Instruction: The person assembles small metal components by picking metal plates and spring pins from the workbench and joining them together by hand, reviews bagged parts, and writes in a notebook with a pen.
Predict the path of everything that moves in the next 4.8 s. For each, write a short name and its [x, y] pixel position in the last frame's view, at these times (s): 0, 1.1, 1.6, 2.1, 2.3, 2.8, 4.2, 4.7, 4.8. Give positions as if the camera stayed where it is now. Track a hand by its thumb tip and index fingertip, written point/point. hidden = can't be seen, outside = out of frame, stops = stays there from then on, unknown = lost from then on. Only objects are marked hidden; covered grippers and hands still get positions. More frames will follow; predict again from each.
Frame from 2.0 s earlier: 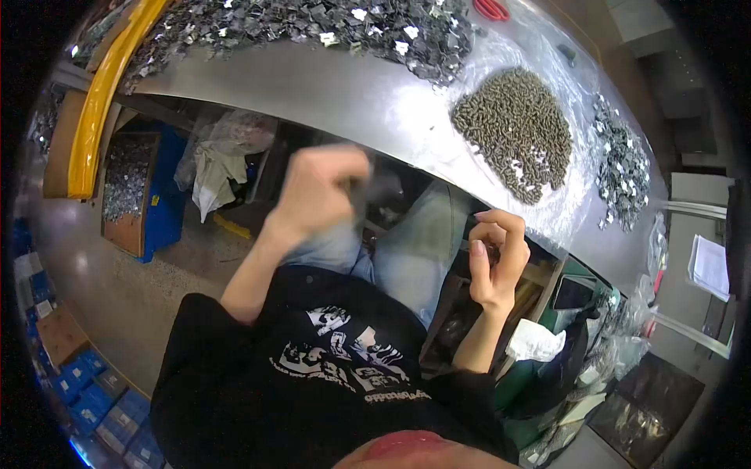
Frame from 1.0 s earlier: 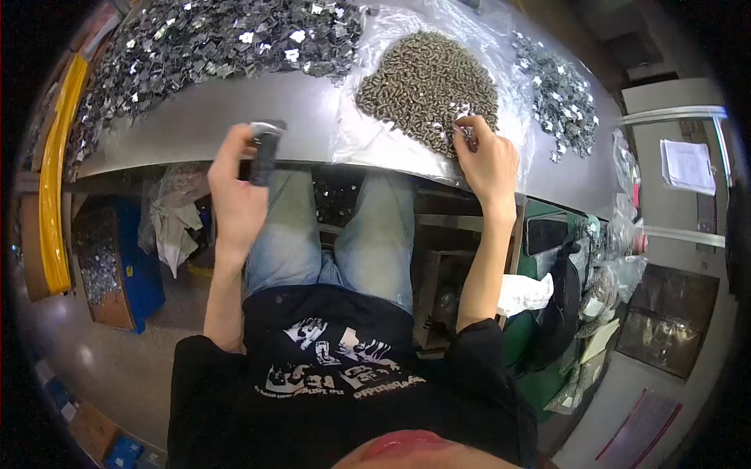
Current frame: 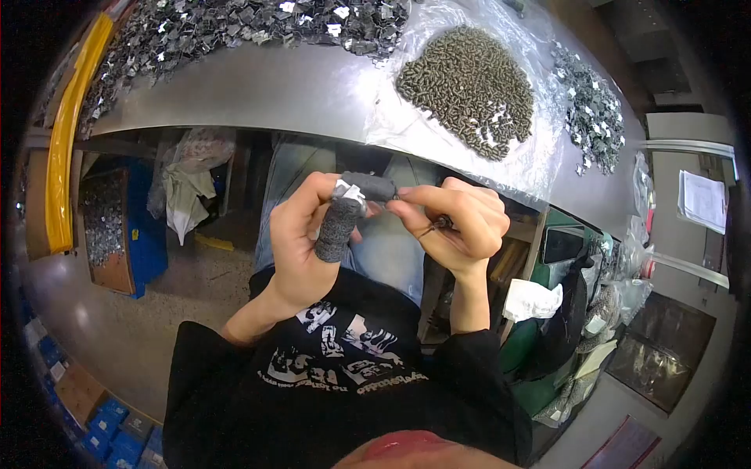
small metal plate: [349, 191] [356, 224] [363, 235] [374, 241] hidden hidden hidden hidden hidden
small metal plate: hidden hidden hidden hidden hidden hidden [323, 91] [375, 197] [374, 208]
small spring pin: [395, 197] [372, 242] [375, 248] hidden hidden hidden hidden hidden hidden
small dark-handled pick tool: [439, 223] [419, 254] [418, 252] [409, 242] [404, 281] [470, 208] [507, 149] [441, 225] [441, 236]
left hand: [357, 212]/[358, 195] [365, 245]/[353, 239] [365, 254]/[356, 253] [378, 268]/[374, 259] [380, 302]/[381, 302] [259, 59]/[265, 29] [338, 124]/[341, 111] [383, 221]/[382, 212] [381, 229]/[380, 221]
right hand: [390, 198]/[412, 190] [375, 243]/[381, 229] [373, 249]/[389, 233] [389, 242]/[399, 229] [398, 277]/[395, 266] [445, 196]/[447, 182] [480, 134]/[486, 125] [404, 212]/[405, 191] [396, 227]/[401, 205]

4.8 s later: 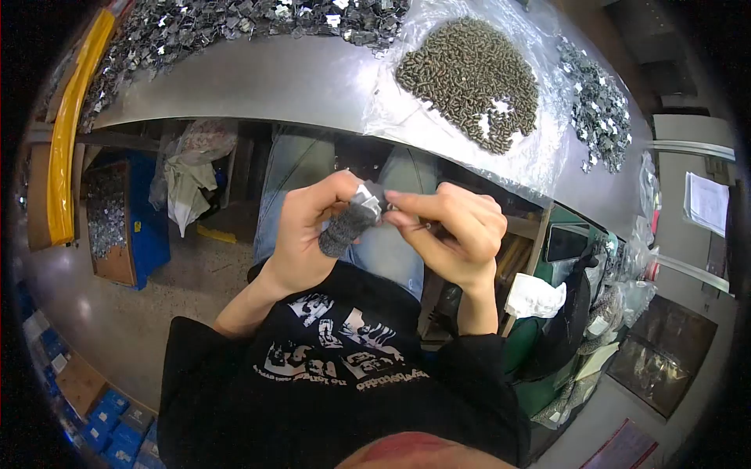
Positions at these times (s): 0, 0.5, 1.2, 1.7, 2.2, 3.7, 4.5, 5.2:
small metal plate: [367, 198] [368, 232] [369, 246] [372, 227] hidden hidden hidden hidden
small metal plate: hidden hidden hidden hidden hidden [270, 46] [280, 56] [363, 152]
small spring pin: [388, 206] [384, 248] hidden hidden hidden hidden hidden hidden
small dark-handled pick tool: [437, 229] [438, 245] [416, 237] [414, 235] hidden [500, 124] [549, 191] [564, 268]
left hand: [374, 220]/[374, 211] [375, 259]/[366, 246] [374, 271]/[358, 259] [381, 257]/[364, 247] [298, 121]/[290, 116] [256, 74]/[265, 44] [256, 91]/[270, 53] [362, 163]/[377, 145]
right hand: [391, 218]/[395, 196] [388, 256]/[397, 240] [387, 259]/[405, 228] [394, 241]/[403, 217] [451, 212]/[452, 181] [492, 117]/[497, 107] [545, 181]/[555, 168] [566, 256]/[570, 255]

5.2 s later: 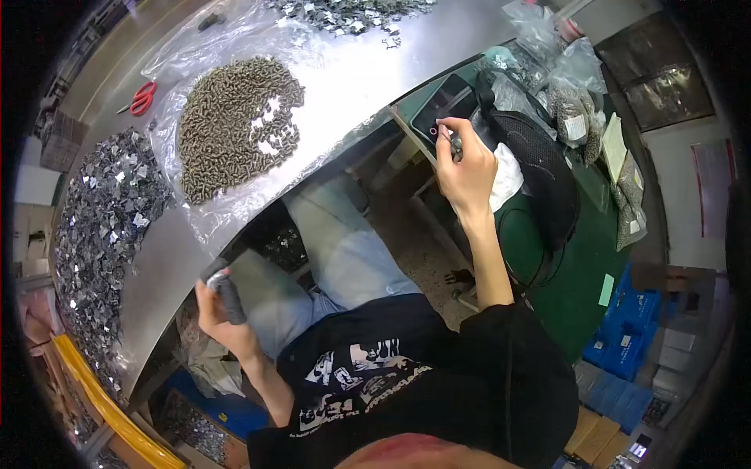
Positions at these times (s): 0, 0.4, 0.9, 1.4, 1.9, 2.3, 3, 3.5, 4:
small metal plate: [216, 279] [231, 280] [275, 286] [260, 295] [251, 303] [210, 295] [225, 338] [243, 343] [240, 344]
small spring pin: hidden hidden hidden hidden hidden [216, 283] [236, 338] [258, 350] hidden
small dark-handled pick tool: [455, 143] [446, 160] [381, 146] [313, 138] [248, 135] [250, 276] [261, 315] [270, 314] [254, 326]
left hand: [223, 284]/[218, 265] [242, 288]/[240, 275] [286, 291]/[288, 286] [270, 302]/[271, 297] [257, 310]/[260, 307] [210, 303]/[220, 298] [235, 341]/[234, 343] [257, 353]/[249, 352] [251, 351]/[246, 355]
right hand: [443, 133]/[446, 127] [436, 144]/[434, 130] [263, 148]/[269, 129] [253, 140]/[255, 131] [236, 144]/[236, 134] [229, 281]/[220, 277] [243, 338]/[230, 329] [263, 347]/[255, 337] [255, 340]/[233, 320]

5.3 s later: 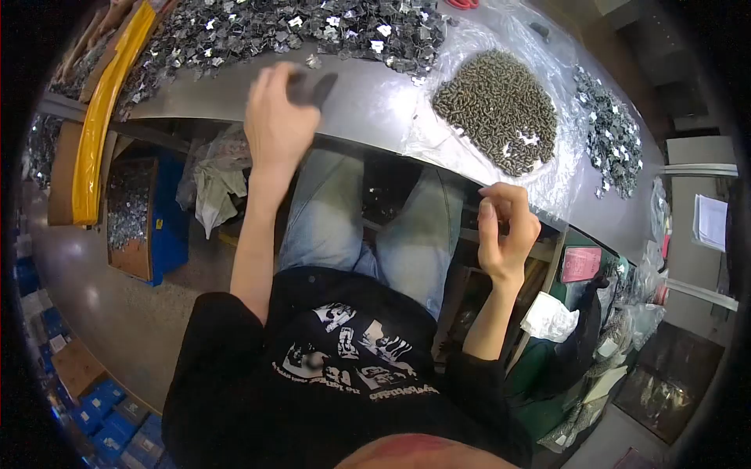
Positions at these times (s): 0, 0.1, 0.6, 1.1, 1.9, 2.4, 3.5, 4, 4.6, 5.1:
small metal plate: [313, 61] [311, 60] [333, 75] [343, 72] [365, 133] [374, 136] [398, 218] [393, 232] [383, 230] [394, 230]
small spring pin: hidden hidden hidden hidden hidden [498, 133] [410, 238] hidden hidden hidden
small dark-handled pick tool: hidden hidden [527, 142] [523, 141] [519, 133] [515, 157] [459, 247] [443, 248] [449, 248] [446, 243]
left hand: [302, 101]/[303, 80] [296, 73]/[294, 53] [326, 87]/[321, 71] [338, 86]/[338, 65] [375, 168]/[378, 154] [378, 159]/[380, 162] [405, 243]/[396, 239] [399, 252]/[383, 249] [395, 229]/[390, 236] [402, 240]/[388, 244]
right hand: [481, 204]/[487, 193] [491, 186]/[494, 177] [520, 138]/[528, 131] [513, 132]/[520, 131] [511, 124]/[516, 120] [493, 141]/[500, 131] [414, 243]/[422, 229] [416, 251]/[434, 219] [431, 251]/[446, 221] [427, 243]/[438, 218]

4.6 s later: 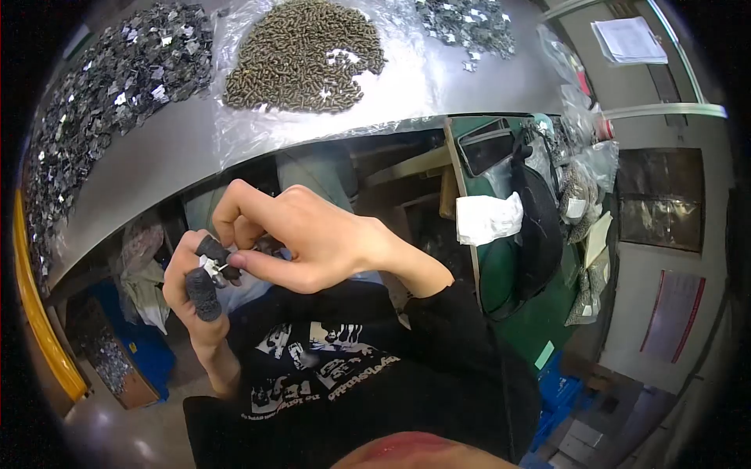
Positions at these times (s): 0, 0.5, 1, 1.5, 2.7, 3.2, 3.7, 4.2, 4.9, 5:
small metal plate: [210, 266] [225, 257] hidden hidden hidden hidden hidden hidden hidden hidden
small metal plate: hidden hidden hidden hidden [138, 158] [251, 237] [371, 234] hidden hidden hidden
small dark-handled pick tool: [261, 249] [270, 239] hidden hidden [332, 71] [339, 201] hidden hidden [563, 230] [561, 230]
left hand: [212, 262]/[223, 265] [234, 262]/[227, 273] [279, 309]/[298, 300] [111, 169]/[101, 141] [150, 203]/[139, 163] [247, 229]/[251, 236] [374, 232]/[369, 240] [403, 267]/[398, 276] [398, 253]/[400, 261] [397, 249]/[400, 257]
right hand: [246, 263]/[236, 228] [256, 249]/[244, 223] [262, 284]/[247, 280] [268, 210]/[260, 191] [310, 69]/[314, 60] [326, 216]/[330, 202] [399, 308]/[407, 301] [563, 355]/[562, 351] [563, 226]/[568, 226] [563, 226]/[570, 226]

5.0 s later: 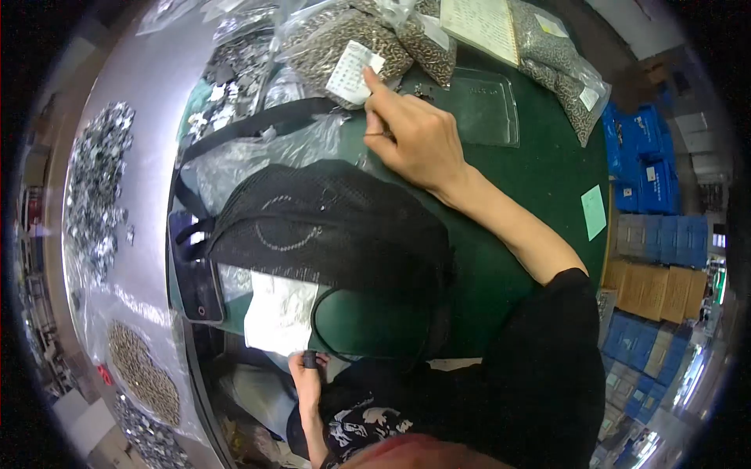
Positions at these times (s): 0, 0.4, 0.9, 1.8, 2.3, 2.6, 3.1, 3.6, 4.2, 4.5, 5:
clear bag of springs with large white label: [346, 56] [350, 60] [350, 59] [333, 60] [387, 99] [392, 86] stops
yellow spiral notebook: [480, 25] [480, 25] [480, 25] [480, 25] [480, 25] [480, 25] [480, 25] [479, 14] [464, 3] outside outside
left hand: [312, 352]/[321, 353] [298, 343]/[287, 331] [310, 342]/[305, 331] [314, 340]/[323, 337] [309, 339]/[319, 342] [311, 340]/[319, 337] [308, 340]/[316, 337] [309, 337]/[315, 342] stops
right hand: [376, 124]/[379, 111] [374, 123]/[383, 119] [375, 126]/[381, 115] [362, 51]/[349, 37] [348, 53]/[351, 46] [401, 13]/[403, 8] [452, 3]/[453, 8] [523, 27]/[529, 26] [512, 9]/[516, 12] outside outside

